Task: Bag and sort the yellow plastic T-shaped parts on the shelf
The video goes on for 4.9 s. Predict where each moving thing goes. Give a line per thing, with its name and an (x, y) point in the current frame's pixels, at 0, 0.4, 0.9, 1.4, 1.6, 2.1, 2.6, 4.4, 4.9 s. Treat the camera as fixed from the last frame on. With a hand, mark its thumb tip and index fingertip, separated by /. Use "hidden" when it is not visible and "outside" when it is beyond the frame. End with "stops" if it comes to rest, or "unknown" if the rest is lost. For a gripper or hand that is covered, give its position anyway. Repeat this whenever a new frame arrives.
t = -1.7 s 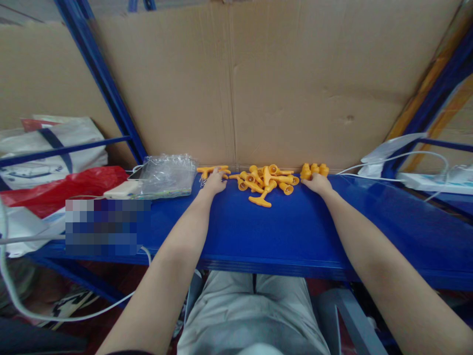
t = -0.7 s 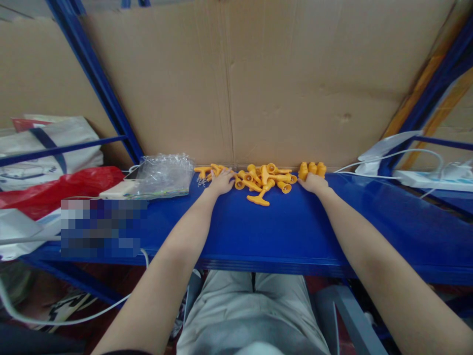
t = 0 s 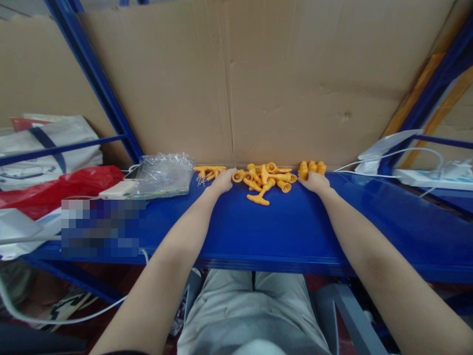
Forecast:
yellow T-handle corkscrew: (234, 175) (237, 162) (242, 160) (253, 168) (254, 170) (255, 168) (254, 174) (227, 166) (229, 173)
yellow plastic corkscrew sleeve: (238, 177) (244, 163) (254, 157) (266, 168) (266, 169) (268, 163) (269, 164) hidden (315, 174)
left hand: (230, 180)/(240, 176) (234, 168)/(242, 163) (238, 165)/(246, 161) (251, 172)/(255, 173) (252, 173)/(256, 174) (256, 169)/(255, 173) (263, 173)/(261, 177) (234, 163)/(232, 162) (227, 175)/(236, 176)
right hand: (297, 177)/(306, 173) (298, 176)/(308, 171) (302, 173)/(304, 164) (263, 157)/(270, 169) (262, 164)/(271, 170) (273, 166)/(267, 159) (277, 161)/(268, 160) unknown

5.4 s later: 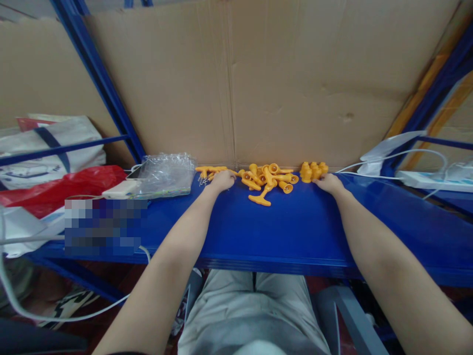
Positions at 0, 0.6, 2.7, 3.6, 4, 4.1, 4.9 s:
yellow T-handle corkscrew: hidden (242, 175) (239, 175) (245, 168) (247, 167) (248, 166) (252, 164)
yellow plastic corkscrew sleeve: (251, 184) (251, 184) (253, 183) (254, 177) (263, 176) (264, 176) (267, 163)
left hand: (229, 180)/(236, 180) (228, 184)/(240, 177) (238, 177)/(240, 166) (246, 166)/(256, 164) (262, 168)/(268, 166) (265, 169)/(270, 168) (258, 168)/(257, 165)
right hand: (312, 179)/(316, 181) (312, 179)/(315, 183) (316, 176)/(320, 174) (289, 158)/(289, 154) (264, 159)/(257, 155) (265, 155)/(260, 156) (267, 161)/(272, 158)

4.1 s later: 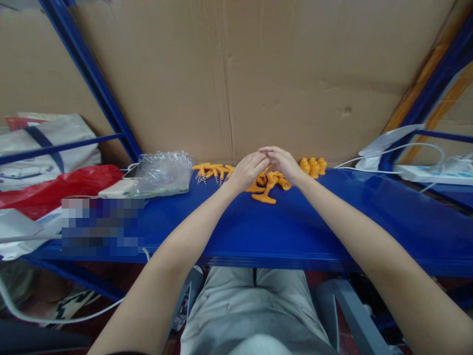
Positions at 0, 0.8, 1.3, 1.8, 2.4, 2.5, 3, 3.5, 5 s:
yellow T-handle corkscrew: (246, 163) (250, 161) (256, 164) (240, 162) (229, 170) (230, 169) (229, 171) (229, 170) (223, 170)
yellow plastic corkscrew sleeve: (262, 173) (266, 159) (270, 165) (303, 147) (324, 169) (325, 169) (324, 168) (324, 168) hidden
left hand: (264, 166)/(269, 165) (256, 165)/(256, 162) (254, 167)/(258, 165) (241, 164)/(245, 162) (228, 165)/(233, 166) (227, 165)/(233, 167) (225, 172)/(233, 172) (231, 175)/(232, 176) (243, 177)/(251, 175)
right hand: (263, 152)/(259, 152) (266, 157)/(271, 154) (264, 167)/(261, 163) (300, 150)/(299, 144) (319, 175)/(322, 174) (319, 176)/(324, 173) (318, 174)/(326, 173) (318, 174)/(325, 173) (310, 170)/(314, 167)

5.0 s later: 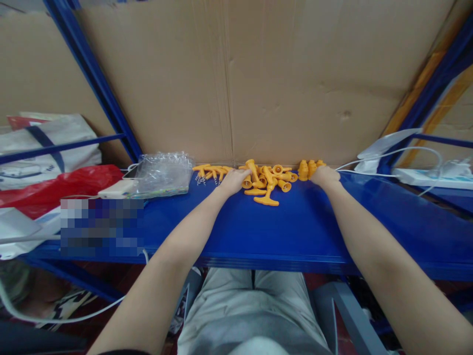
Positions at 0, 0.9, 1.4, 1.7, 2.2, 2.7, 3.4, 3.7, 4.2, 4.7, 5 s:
yellow T-handle corkscrew: (243, 170) (241, 162) (245, 164) (245, 165) (249, 164) (250, 170) (223, 162) (222, 160) (233, 170) (231, 168) (229, 167)
yellow plastic corkscrew sleeve: (251, 168) (245, 169) (249, 175) (255, 166) (264, 170) (266, 165) (305, 177) stops
left hand: (243, 178)/(250, 176) (239, 173)/(244, 166) (242, 176)/(250, 169) (243, 166)/(249, 166) (251, 168)/(255, 168) (260, 170)/(256, 175) (223, 161)/(228, 161) (228, 169)/(235, 171) (229, 182)/(241, 181) (231, 178)/(237, 177) (233, 180)/(238, 173)
right hand: (310, 172)/(313, 169) (303, 170)/(303, 164) (306, 168)/(308, 167) (291, 162)/(292, 166) (260, 172)/(260, 168) (267, 166)/(262, 164) (300, 177)/(305, 179) (303, 181)/(306, 179) (301, 182)/(305, 182) (299, 178)/(305, 168) (303, 171)/(310, 167)

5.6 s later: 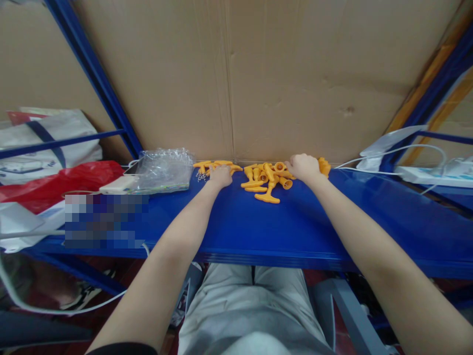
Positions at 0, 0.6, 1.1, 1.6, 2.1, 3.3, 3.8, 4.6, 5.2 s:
yellow T-handle corkscrew: (248, 172) (248, 172) (249, 172) (251, 165) (250, 161) (250, 161) (252, 169) (253, 171) (256, 169)
yellow plastic corkscrew sleeve: (256, 171) (256, 171) (258, 169) (262, 162) (270, 164) (270, 167) (268, 164) stops
left hand: (229, 174)/(232, 170) (245, 174)/(251, 173) (253, 177)/(252, 178) (251, 169)/(256, 165) (255, 169)/(263, 165) (253, 170)/(257, 169) (256, 167)/(257, 169) stops
right hand: (287, 162)/(292, 164) (288, 167)/(290, 167) (287, 175)/(286, 179) (289, 168)/(291, 168) (271, 154)/(269, 164) (268, 171)/(268, 168) (271, 167)/(264, 160) (278, 159)/(265, 153) (270, 167)/(263, 164)

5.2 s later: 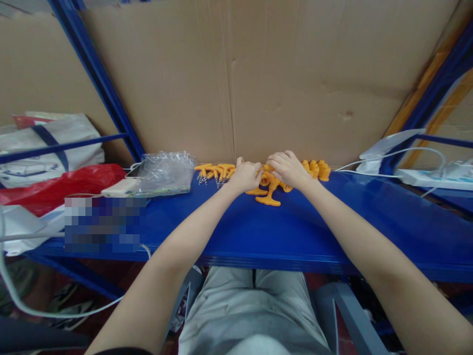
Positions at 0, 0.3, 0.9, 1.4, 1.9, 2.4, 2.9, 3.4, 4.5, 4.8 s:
yellow T-handle corkscrew: (257, 172) (259, 171) (259, 173) (258, 173) (244, 167) (244, 168) (234, 164) hidden (227, 167) (225, 166)
yellow plastic corkscrew sleeve: (269, 167) (269, 166) (270, 165) (273, 163) (322, 152) (320, 167) stops
left hand: (260, 171)/(259, 174) (261, 171)/(260, 174) (267, 166)/(264, 173) (266, 165)/(266, 171) (250, 159)/(249, 165) (246, 160)/(248, 165) (235, 159)/(236, 161) unknown
right hand: (270, 170)/(264, 167) (264, 169)/(262, 169) (266, 165)/(263, 167) (273, 160)/(269, 161) (314, 151)/(316, 151) (318, 169)/(318, 168) stops

